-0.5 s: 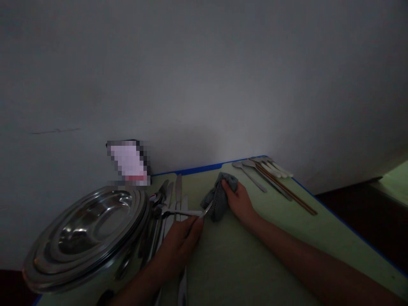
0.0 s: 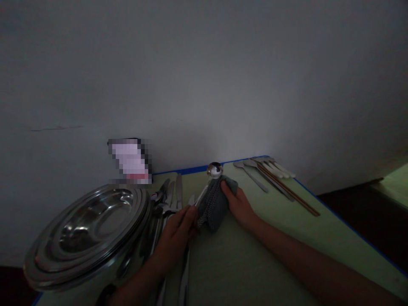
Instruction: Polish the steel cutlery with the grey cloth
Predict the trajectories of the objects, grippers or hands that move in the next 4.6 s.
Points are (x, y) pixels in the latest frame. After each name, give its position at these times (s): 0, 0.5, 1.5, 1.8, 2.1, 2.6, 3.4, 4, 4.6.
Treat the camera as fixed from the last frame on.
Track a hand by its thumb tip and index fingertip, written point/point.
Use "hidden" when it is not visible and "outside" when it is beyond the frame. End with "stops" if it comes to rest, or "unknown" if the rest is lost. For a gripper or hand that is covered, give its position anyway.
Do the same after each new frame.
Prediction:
grey cloth: (215, 203) (218, 200) (223, 194) (223, 195) (223, 198) (222, 201) (222, 204) (220, 206) (218, 212)
round steel soup spoon: (203, 194) (212, 205) (216, 201) (219, 198) (219, 197) (219, 197) (219, 195) (217, 193) (214, 189)
left hand: (198, 208)/(195, 226) (205, 218)/(204, 237) (207, 222)/(207, 241) (209, 224)/(208, 241) (209, 225)/(209, 240) (208, 228)/(211, 241) (209, 223)/(210, 237) (210, 224)/(211, 236) (208, 220)/(210, 232)

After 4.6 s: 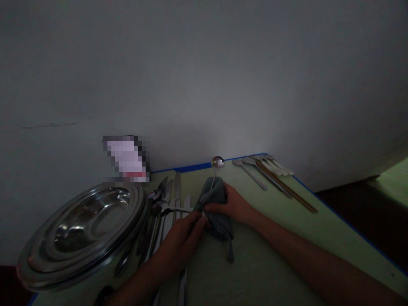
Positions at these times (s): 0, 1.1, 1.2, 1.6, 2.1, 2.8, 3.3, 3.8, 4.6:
grey cloth: (215, 210) (215, 208) (215, 206) (216, 207) (216, 191) (217, 194) (216, 197) (217, 202) (217, 200)
round steel soup spoon: (212, 187) (213, 198) (213, 197) (213, 196) (213, 204) (206, 211) stops
left hand: (206, 218)/(208, 229) (209, 232)/(201, 249) (210, 233)/(202, 249) (212, 228)/(214, 233) (208, 233)/(208, 236) (205, 224)/(206, 211) (202, 226)/(210, 204) (204, 229)/(209, 207) (202, 221)/(207, 206)
right hand: (206, 209)/(207, 190) (210, 192)/(208, 190) (212, 189)/(209, 188) (212, 192)/(210, 189) (226, 173)/(218, 176) (223, 177)/(217, 178) (216, 185)/(215, 178) (218, 181)/(216, 188) (219, 181)/(215, 183)

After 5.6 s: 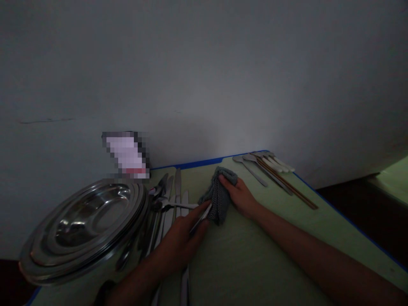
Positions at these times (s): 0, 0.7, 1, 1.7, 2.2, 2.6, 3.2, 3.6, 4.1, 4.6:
grey cloth: (218, 196) (218, 195) (218, 195) (219, 197) (220, 194) (220, 197) (222, 202) (221, 200) (220, 201) (226, 192)
round steel soup spoon: (208, 208) (208, 208) (206, 204) (206, 204) (205, 196) (208, 202) (207, 203) (208, 204) (206, 204) (219, 204)
left hand: (206, 223)/(210, 202) (205, 222)/(210, 202) (201, 215)/(207, 201) (202, 214)/(207, 202) (199, 206)/(202, 196) (203, 215)/(209, 199) (202, 214)/(208, 200) (202, 214)/(209, 201) (203, 213)/(205, 207) (210, 231)/(218, 226)
right hand: (220, 176)/(215, 177) (220, 175)/(216, 182) (224, 173)/(214, 177) (221, 175)/(214, 179) (230, 166)/(218, 171) (218, 179)/(217, 178) (220, 177)/(216, 185) (219, 178)/(215, 175) (218, 176)/(213, 182) (229, 167)/(223, 173)

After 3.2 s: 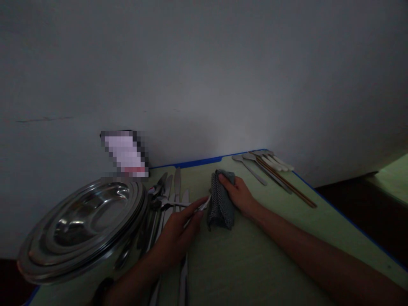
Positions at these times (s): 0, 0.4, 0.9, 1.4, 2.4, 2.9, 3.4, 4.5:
grey cloth: (221, 201) (220, 199) (219, 200) (225, 191) (229, 221) (236, 228) stops
round steel soup spoon: (207, 202) (207, 203) (205, 203) (218, 203) (203, 201) (209, 209) stops
left hand: (201, 213)/(207, 199) (201, 213)/(208, 200) (202, 212)/(204, 206) (209, 230)/(218, 225) (191, 197)/(189, 192) (204, 211)/(197, 185) (205, 211)/(197, 205) (200, 204)/(201, 205)
right hand: (219, 176)/(215, 184) (218, 177)/(214, 174) (217, 175)/(212, 181) (228, 166)/(222, 172) (205, 204)/(215, 213) (211, 219)/(221, 222) (212, 222)/(220, 224) (208, 223)/(214, 224)

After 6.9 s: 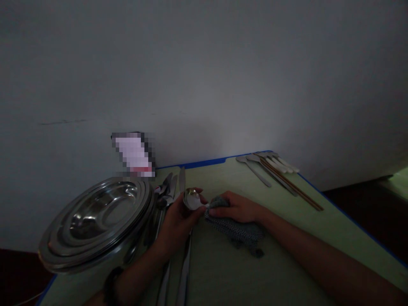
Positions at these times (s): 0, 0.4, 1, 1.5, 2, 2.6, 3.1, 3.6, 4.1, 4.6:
grey cloth: (237, 229) (237, 228) (236, 228) (238, 229) (237, 228) (236, 228) (237, 228) (236, 228) (232, 225) (222, 191)
round steel soup spoon: (208, 207) (203, 203) (205, 203) (208, 203) (205, 204) (205, 204) (205, 205) (201, 202) (188, 197) (203, 209)
left hand: (205, 207)/(202, 193) (197, 197)/(198, 192) (206, 206)/(206, 204) (203, 202)/(205, 203) (201, 204)/(205, 203) (203, 204)/(205, 205) (203, 204)/(205, 205) (199, 200)/(202, 201) (200, 199)/(202, 200) (206, 205)/(209, 218)
right hand: (210, 215)/(221, 220) (210, 213)/(220, 218) (210, 214)/(220, 219) (210, 212)/(220, 218) (210, 215)/(220, 220) (209, 214)/(219, 220) (209, 215)/(219, 220) (209, 213)/(220, 219) (210, 202)/(216, 214) (234, 169)/(214, 170)

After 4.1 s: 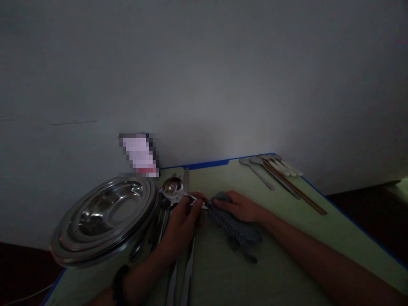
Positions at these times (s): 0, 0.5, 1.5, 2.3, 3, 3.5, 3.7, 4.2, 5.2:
grey cloth: (235, 226) (225, 192) (225, 204) (229, 194) (229, 193) (229, 194) (228, 196) stops
round steel soup spoon: (192, 197) (206, 209) (209, 219) (220, 203) (219, 202) (217, 200) (217, 201) (217, 202) (224, 217)
left hand: (204, 199)/(205, 200) (210, 206)/(212, 218) (215, 213)/(217, 226) (218, 232)/(223, 217) (221, 231)/(221, 235) (215, 224)/(209, 240) (216, 227)/(210, 242) (216, 228)/(211, 243) (218, 220)/(210, 241)
right hand: (213, 203)/(220, 215) (237, 170)/(218, 171) (222, 186)/(216, 185) (229, 175)/(225, 175) (229, 175)/(224, 174) (228, 176)/(224, 176) (225, 178)/(223, 177) (222, 182)/(222, 179) (224, 177)/(220, 178)

